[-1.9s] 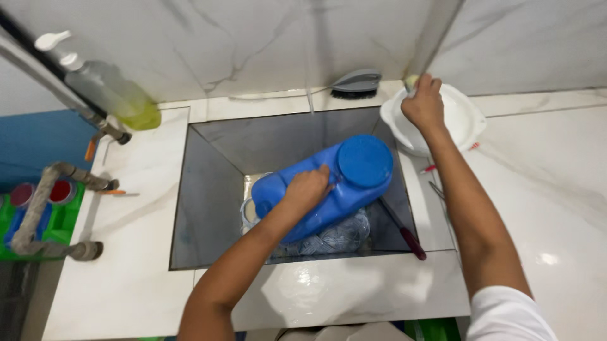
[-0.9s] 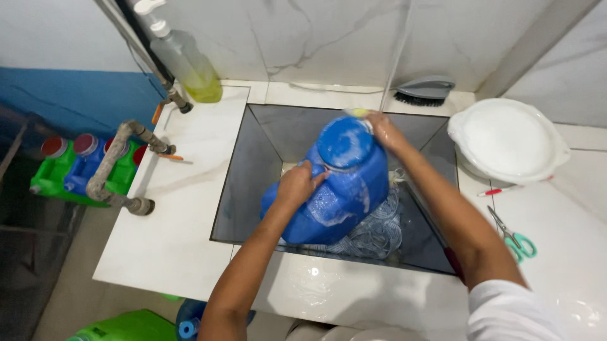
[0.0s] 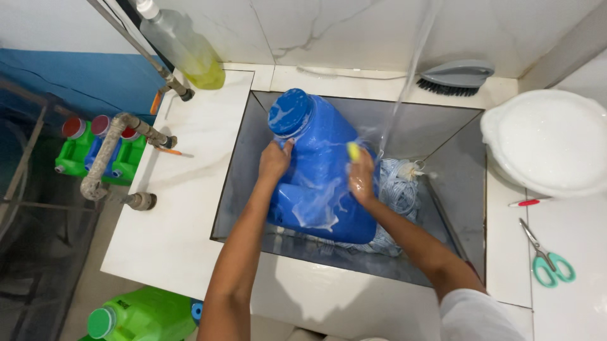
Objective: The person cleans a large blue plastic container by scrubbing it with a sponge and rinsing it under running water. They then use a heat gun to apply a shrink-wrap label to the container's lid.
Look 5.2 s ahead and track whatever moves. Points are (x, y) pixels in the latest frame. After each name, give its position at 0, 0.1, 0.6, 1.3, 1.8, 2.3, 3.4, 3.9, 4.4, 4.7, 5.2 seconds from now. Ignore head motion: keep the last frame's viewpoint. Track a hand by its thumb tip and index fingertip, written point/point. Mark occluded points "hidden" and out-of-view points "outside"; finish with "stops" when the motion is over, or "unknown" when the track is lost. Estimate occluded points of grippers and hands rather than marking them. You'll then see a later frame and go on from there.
large blue plastic container: (318, 175) (318, 175) (318, 176) (325, 172) (332, 189) (338, 183) (352, 173) (366, 177) (371, 176) (356, 176) (337, 178)
round blue lid: (289, 112) (284, 116) (284, 121) (288, 197) (284, 203) (272, 199) (300, 189) (315, 176) (417, 143) (378, 106) (339, 120)
yellow sponge: (354, 152) (362, 190) (372, 192) (360, 143) (372, 137) (383, 132) (505, 106) (531, 128) stops
left hand: (290, 141)/(279, 149) (287, 141)/(276, 151) (279, 144)/(278, 159) (308, 142)/(291, 117) (324, 144)/(314, 135) (335, 157)/(326, 144) (351, 132)/(341, 128) (379, 134)/(377, 112) (367, 118)/(347, 122) (351, 130)/(331, 132) (313, 153)/(294, 154)
right hand: (347, 168)/(351, 154) (349, 190)/(358, 176) (364, 183)/(368, 177) (352, 148)/(358, 138) (326, 113)/(332, 119) (382, 134)/(376, 139) (499, 107)/(495, 89) (392, 89)/(383, 96) (395, 82)/(388, 90) (385, 70)/(379, 78) (395, 94)/(388, 101)

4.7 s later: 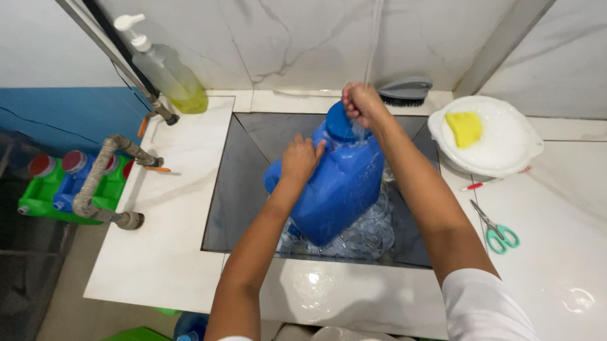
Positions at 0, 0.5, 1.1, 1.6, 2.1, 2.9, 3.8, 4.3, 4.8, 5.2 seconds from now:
large blue plastic container: (332, 185) (315, 187) (355, 179) (353, 173) (351, 186) (346, 188) (348, 187) (344, 189) (354, 196) (355, 192)
round blue lid: (345, 121) (313, 135) (393, 139) (383, 131) (390, 128) (392, 143) (391, 160) (398, 115) (340, 121) (345, 112)
left hand: (324, 143)/(307, 147) (292, 166)/(274, 169) (361, 143)/(359, 129) (358, 137)/(356, 126) (366, 167)/(354, 157) (349, 169)/(348, 158) (350, 165)/(346, 159) (340, 172)/(339, 166) (356, 191)/(354, 182) (365, 180)/(357, 160)
right hand: (348, 91)/(343, 98) (357, 110)/(353, 116) (359, 101)/(348, 107) (363, 102)/(356, 107) (353, 114)/(372, 102) (362, 147)/(376, 122) (368, 172)/(369, 138) (419, 97)/(397, 93) (366, 102)/(364, 93) (379, 95)/(369, 106)

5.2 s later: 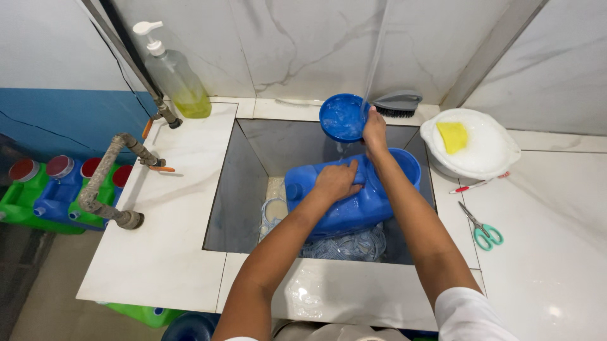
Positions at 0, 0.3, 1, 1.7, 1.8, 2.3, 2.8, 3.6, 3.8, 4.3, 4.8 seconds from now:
large blue plastic container: (349, 197) (343, 191) (330, 187) (327, 188) (322, 188) (350, 182) (353, 182) (324, 187) (310, 136) (262, 117) (255, 109)
round blue lid: (344, 117) (324, 114) (451, 206) (484, 230) stops
left hand: (359, 186)/(352, 167) (355, 165)/(348, 142) (329, 160)/(314, 152) (327, 164)/(309, 157) (317, 165)/(301, 159) (362, 156)/(357, 139) (364, 151)/(360, 141) (254, 188)/(261, 195) (242, 181)/(252, 189) (143, 176)/(167, 171) (135, 173)/(156, 171)
right hand: (373, 107)/(362, 117) (341, 116)/(338, 104) (467, 203)/(466, 192) (356, 118)/(350, 121) (356, 118)/(351, 123) (362, 106)/(351, 112) (361, 108)/(358, 115) (331, 151)/(329, 120) (338, 78)/(352, 46) (359, 55)/(365, 49) (356, 49)/(367, 50)

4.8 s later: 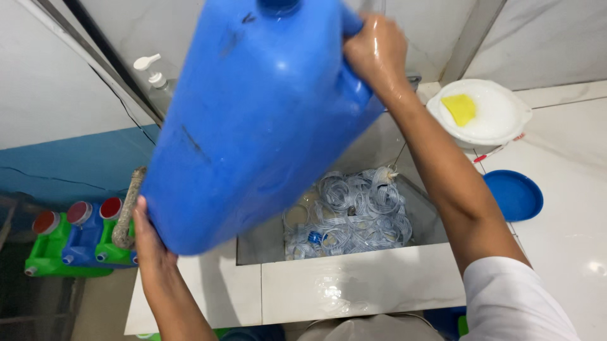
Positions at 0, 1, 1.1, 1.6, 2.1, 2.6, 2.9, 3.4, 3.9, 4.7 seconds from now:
large blue plastic container: (256, 118) (335, 127) (335, 115) (326, 181) (347, 180) (331, 188) (313, 204) (282, 175) (291, 174) (306, 183)
gray scrub brush: (414, 83) (414, 83) (414, 83) (414, 83) (414, 83) (395, 86) (389, 90) hidden hidden (387, 91)
left hand: (152, 203)/(171, 197) (335, 25)/(321, 5) (329, 15)/outside (306, 141)/(291, 127) (342, 144)/(335, 138) (308, 177)/(308, 166) (274, 215)/(274, 199) (214, 218)/(208, 203) (215, 208)/(210, 193) (268, 186)/(267, 175)
right hand: (345, 39)/(356, 39) (343, 163)/(339, 154) (346, 156)/(342, 146) (352, 133)/(355, 111) (353, 113)/(347, 118) (384, 108)/(388, 95) (376, 109)/(383, 96) (343, 156)/(338, 161) (351, 161)/(347, 166) (374, 103)/(380, 95)

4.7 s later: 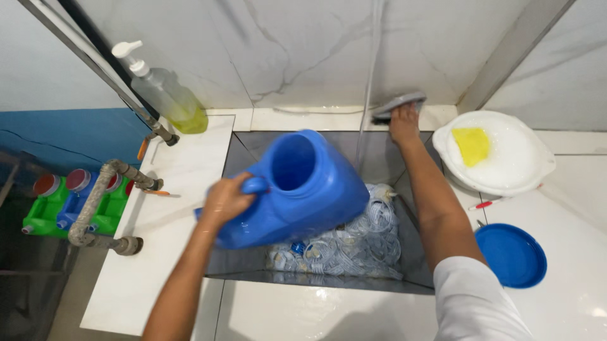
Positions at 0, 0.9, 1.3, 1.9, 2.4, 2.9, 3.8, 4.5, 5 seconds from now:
large blue plastic container: (294, 194) (344, 193) (341, 203) (295, 105) (356, 144) (375, 142) (324, 128) (337, 192) (347, 207)
left hand: (252, 192)/(254, 180) (354, 161)/(340, 161) (313, 173)/(314, 171) (154, 186)/(157, 184) (162, 169)/(165, 167) (126, 163)/(131, 159) (221, 159)/(243, 147) (209, 156)/(200, 132) (335, 190)/(333, 182)
right hand: (386, 112)/(395, 105) (363, 116)/(355, 117) (344, 173)/(352, 145) (379, 81)/(379, 61) (358, 178)/(345, 170) (360, 183)/(351, 173) (335, 177)/(330, 164) (415, 174)/(426, 157) (482, 189)/(497, 192)

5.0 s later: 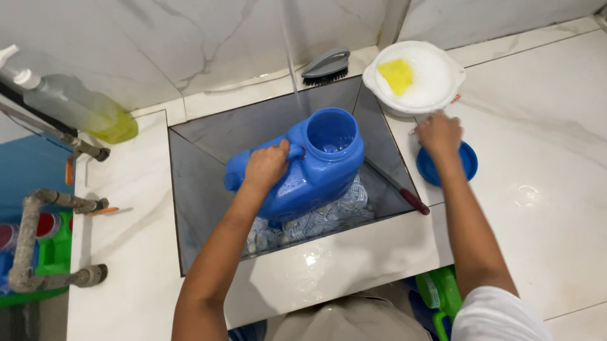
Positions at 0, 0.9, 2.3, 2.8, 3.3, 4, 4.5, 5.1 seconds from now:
large blue plastic container: (303, 169) (308, 173) (280, 174) (274, 176) (280, 188) (477, 91) outside outside
red and white toothbrush: (433, 117) (347, 136) (274, 150) (378, 129) (484, 125) hidden hidden hidden
left hand: (288, 156)/(284, 149) (297, 162)/(293, 157) (254, 159)/(246, 157) (230, 175)/(222, 175) (245, 183)/(235, 178) (528, 27)/outside outside (597, 121)/outside
right hand: (413, 119)/(426, 118) (372, 129)/(355, 130) (293, 158)/(282, 138) (396, 134)/(384, 129) (450, 132)/(451, 129) outside outside outside

